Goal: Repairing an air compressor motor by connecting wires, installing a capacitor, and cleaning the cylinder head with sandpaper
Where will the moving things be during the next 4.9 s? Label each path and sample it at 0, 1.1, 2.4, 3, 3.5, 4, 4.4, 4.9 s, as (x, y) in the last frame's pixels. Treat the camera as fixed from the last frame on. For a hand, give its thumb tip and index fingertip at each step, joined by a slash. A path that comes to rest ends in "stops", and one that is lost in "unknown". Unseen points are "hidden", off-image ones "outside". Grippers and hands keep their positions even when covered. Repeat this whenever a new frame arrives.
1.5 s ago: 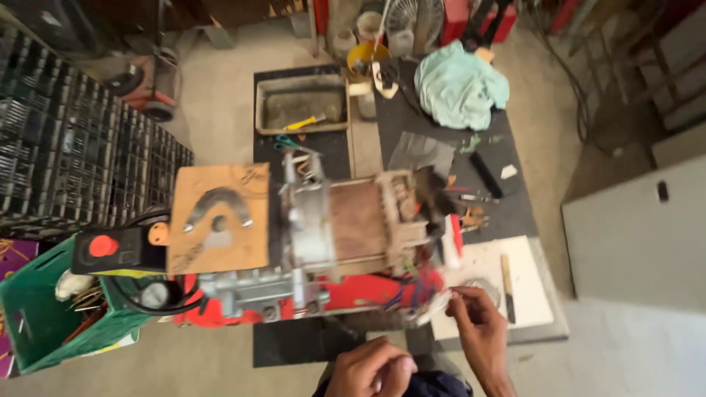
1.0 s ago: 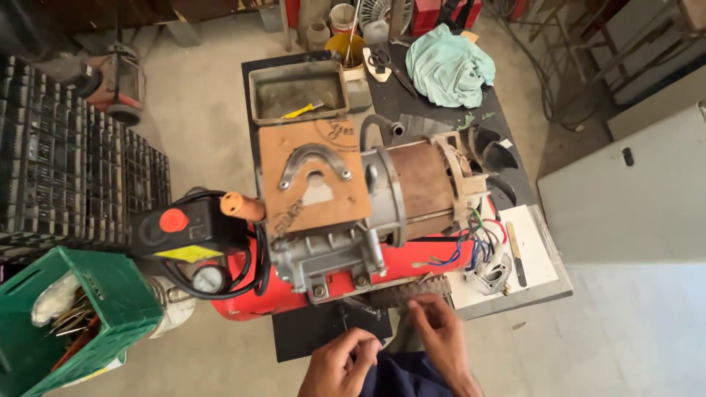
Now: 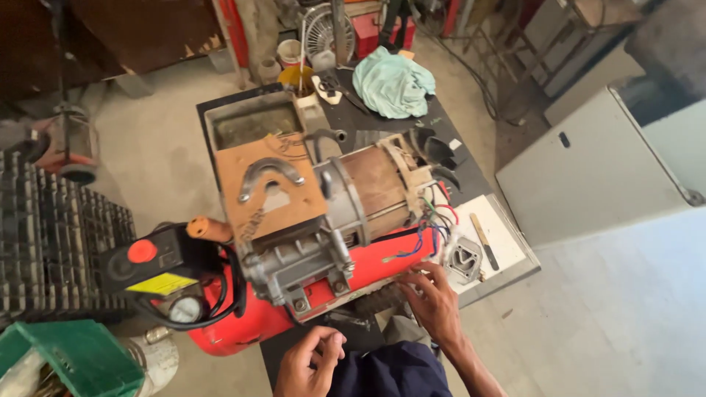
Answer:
left hand: (336, 339)/(344, 343) (412, 280)/(405, 268) (437, 275)/(440, 279) (388, 315)/(392, 314) (368, 325)/(375, 324) (373, 320)/(383, 320) (374, 317)/(382, 318) (403, 294)/(405, 278)
right hand: (399, 286)/(404, 280) (446, 267)/(439, 283) unknown

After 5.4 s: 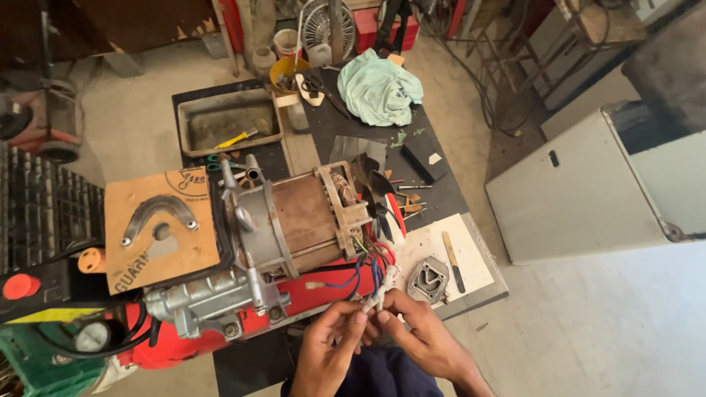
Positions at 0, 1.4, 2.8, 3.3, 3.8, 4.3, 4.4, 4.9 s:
red and blue wire bundle with white connectors: (373, 280) (372, 279) (370, 275) (374, 274) (378, 270) (377, 265) (377, 266) (374, 271)
left hand: (364, 318)/(373, 316) (363, 308)/(365, 301) (369, 287)/(379, 287) (373, 290)/(383, 283) (369, 309)/(357, 296) (383, 292)/(372, 286) (382, 292)/(373, 287) (349, 289)/(359, 299)
right hand: (383, 314)/(380, 322) (377, 299)/(373, 298) (376, 311)/(383, 320) (382, 313)/(385, 327) (402, 267)/(390, 260) (387, 267)/(376, 270) (386, 268)/(377, 272) (402, 264)/(388, 262)

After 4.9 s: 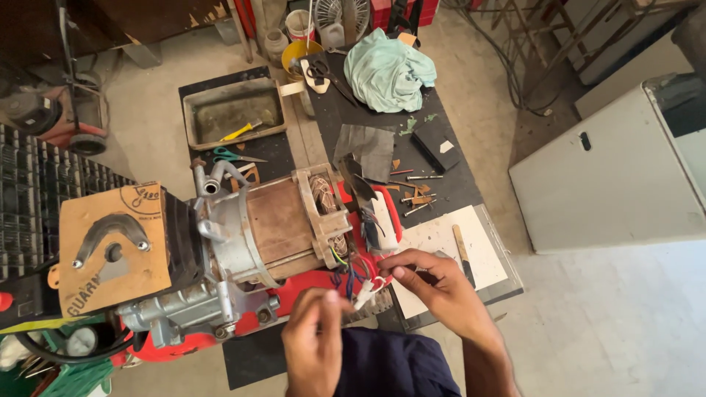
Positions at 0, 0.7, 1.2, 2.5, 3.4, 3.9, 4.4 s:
left hand: (336, 295)/(348, 305) (366, 301)/(362, 293) (374, 295)/(365, 288) (359, 313)/(343, 294) (316, 293)/(351, 297) (326, 299)/(350, 301) (346, 294)/(361, 290)
right hand: (393, 269)/(380, 266) (383, 273)/(383, 281) (382, 285)/(379, 287) (374, 291)/(380, 282) (395, 276)/(401, 261) (363, 301)/(370, 301) (348, 313)/(352, 325)

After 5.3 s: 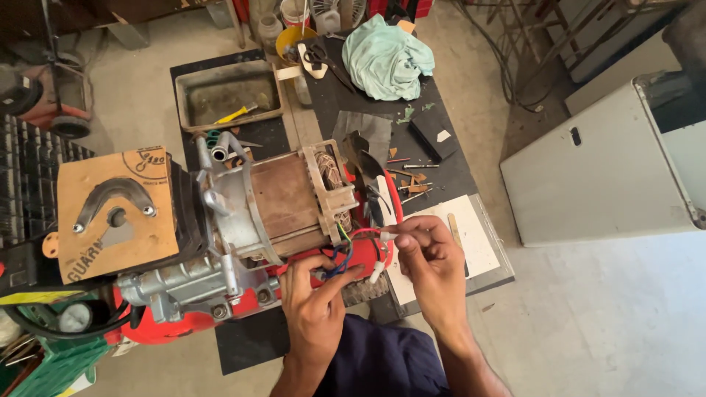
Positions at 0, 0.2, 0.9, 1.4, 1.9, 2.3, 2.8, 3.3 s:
red and blue wire bundle with white connectors: (361, 247) (361, 246) (362, 251) (361, 262) (355, 268) (353, 258) stops
left hand: (329, 275)/(360, 265) (331, 277)/(362, 266) (371, 286)/(373, 260) (359, 283)/(370, 282) (334, 307)/(343, 298) (332, 282)/(340, 281) (322, 314)/(332, 307) outside
right hand: (401, 234)/(400, 233) (398, 227)/(393, 228) (387, 249)/(384, 242) (378, 287)/(387, 263) (409, 270)/(411, 270) (427, 267)/(423, 273) (416, 259)/(412, 264) (375, 336)/(373, 331)

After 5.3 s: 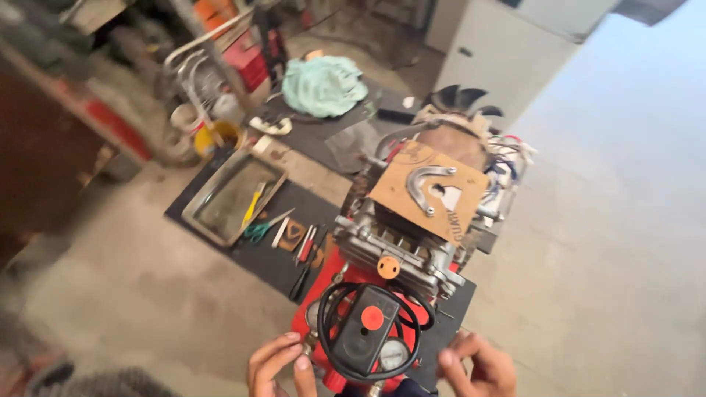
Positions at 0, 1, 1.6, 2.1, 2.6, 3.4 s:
left hand: (301, 352)/(300, 346) (375, 334)/(379, 312) (331, 326)/(355, 296) (215, 261)/(224, 263) (208, 241)/(216, 243) (232, 212)/(237, 213)
right hand: (442, 352)/(454, 371) (336, 368)/(399, 304) (363, 379)/(413, 319) (355, 375)/(348, 361) (252, 246)/(244, 255) (273, 275)/(278, 281)

